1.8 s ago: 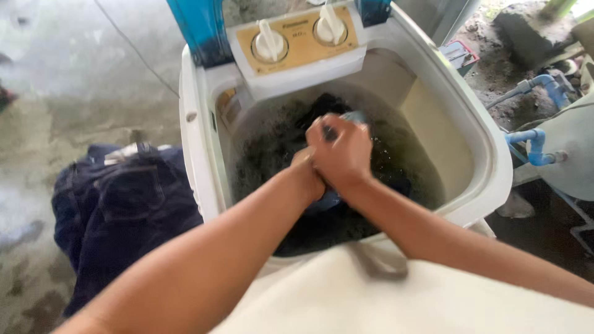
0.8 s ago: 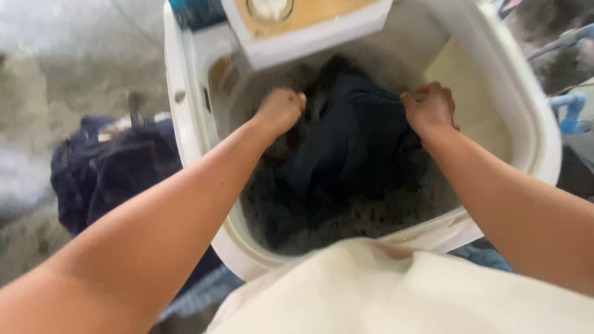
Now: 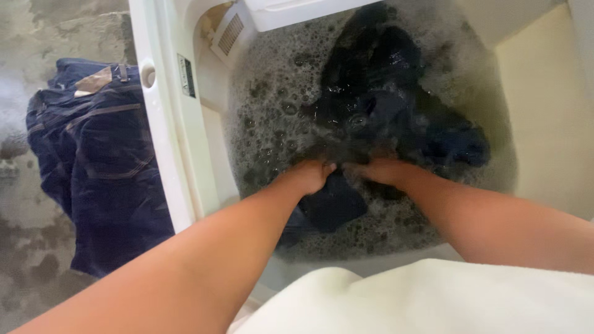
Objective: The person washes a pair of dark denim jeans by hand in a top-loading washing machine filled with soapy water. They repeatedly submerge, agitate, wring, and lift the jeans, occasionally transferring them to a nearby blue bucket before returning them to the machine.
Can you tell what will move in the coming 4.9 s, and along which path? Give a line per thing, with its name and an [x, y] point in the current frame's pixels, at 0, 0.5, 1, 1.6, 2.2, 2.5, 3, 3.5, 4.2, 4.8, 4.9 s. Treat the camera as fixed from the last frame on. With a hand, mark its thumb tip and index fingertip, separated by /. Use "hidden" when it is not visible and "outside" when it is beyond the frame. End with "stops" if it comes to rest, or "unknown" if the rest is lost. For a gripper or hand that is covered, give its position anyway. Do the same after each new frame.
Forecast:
wet dark denim jeans: [381, 130] [364, 160] [450, 233] [444, 248] [406, 240] [409, 156] [362, 114] [368, 112] [348, 149] [362, 164] [361, 150]
left hand: [334, 165]/[323, 160] [314, 121]/[316, 143] [358, 79]/[397, 85] [449, 182]/[490, 198] [404, 169]/[432, 186] [358, 90]/[348, 81] [332, 203]/[313, 146] [326, 205]/[314, 185] [237, 140]/[268, 103] [293, 140]/[318, 154] [286, 133]/[312, 138]
right hand: [344, 167]/[365, 156] [390, 164]/[393, 146] unknown

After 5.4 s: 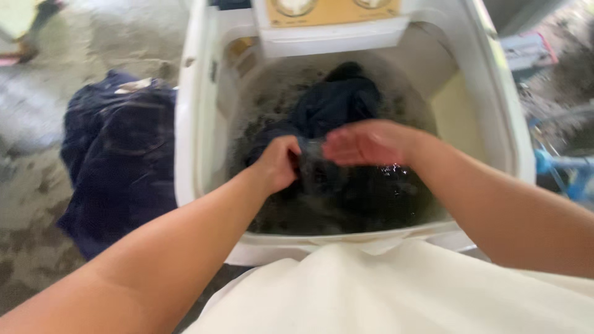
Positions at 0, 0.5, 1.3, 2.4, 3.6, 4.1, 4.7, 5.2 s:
wet dark denim jeans: [325, 130] [335, 129] [324, 140] [283, 173] [272, 140] [321, 169] [335, 180] [341, 180]
left hand: [298, 148]/[304, 148] [300, 138]/[307, 140] [299, 153]/[287, 161] [312, 123]/[332, 139] [211, 31]/[210, 48] [278, 128]/[297, 128] [309, 137]/[318, 140] [311, 133]/[331, 138]
right hand: [346, 130]/[332, 141] [398, 160]/[394, 163] [330, 150]/[294, 106] [242, 115]/[262, 139] [322, 159]/[324, 158] [351, 106]/[355, 98] [327, 107]/[338, 136] [304, 118]/[321, 149]

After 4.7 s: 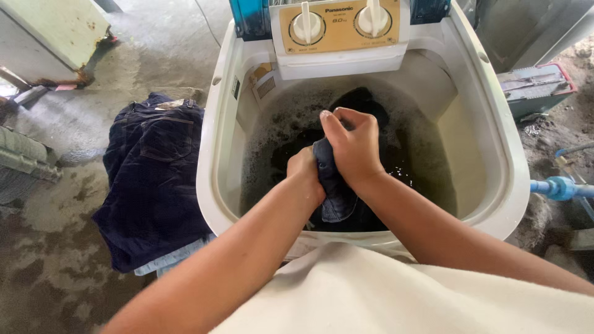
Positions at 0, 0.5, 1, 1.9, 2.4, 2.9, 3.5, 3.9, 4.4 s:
wet dark denim jeans: [336, 181] [340, 180] [341, 171] [313, 149] [330, 162] [327, 160] [321, 143] [321, 169] [284, 161]
left hand: [315, 146]/[323, 148] [316, 142]/[334, 147] [311, 139]/[319, 148] [284, 82]/[281, 92] [311, 190]/[303, 182] [309, 141]/[303, 145] [260, 83]/[269, 90] [302, 114]/[317, 132] [266, 94]/[270, 100]
right hand: [325, 115]/[335, 139] [304, 121]/[319, 148] [371, 79]/[364, 117] [357, 108]/[370, 115] [321, 175]/[335, 161] [327, 187]/[345, 162] [350, 124]/[360, 116] [344, 121]/[346, 109] [328, 202]/[324, 174]

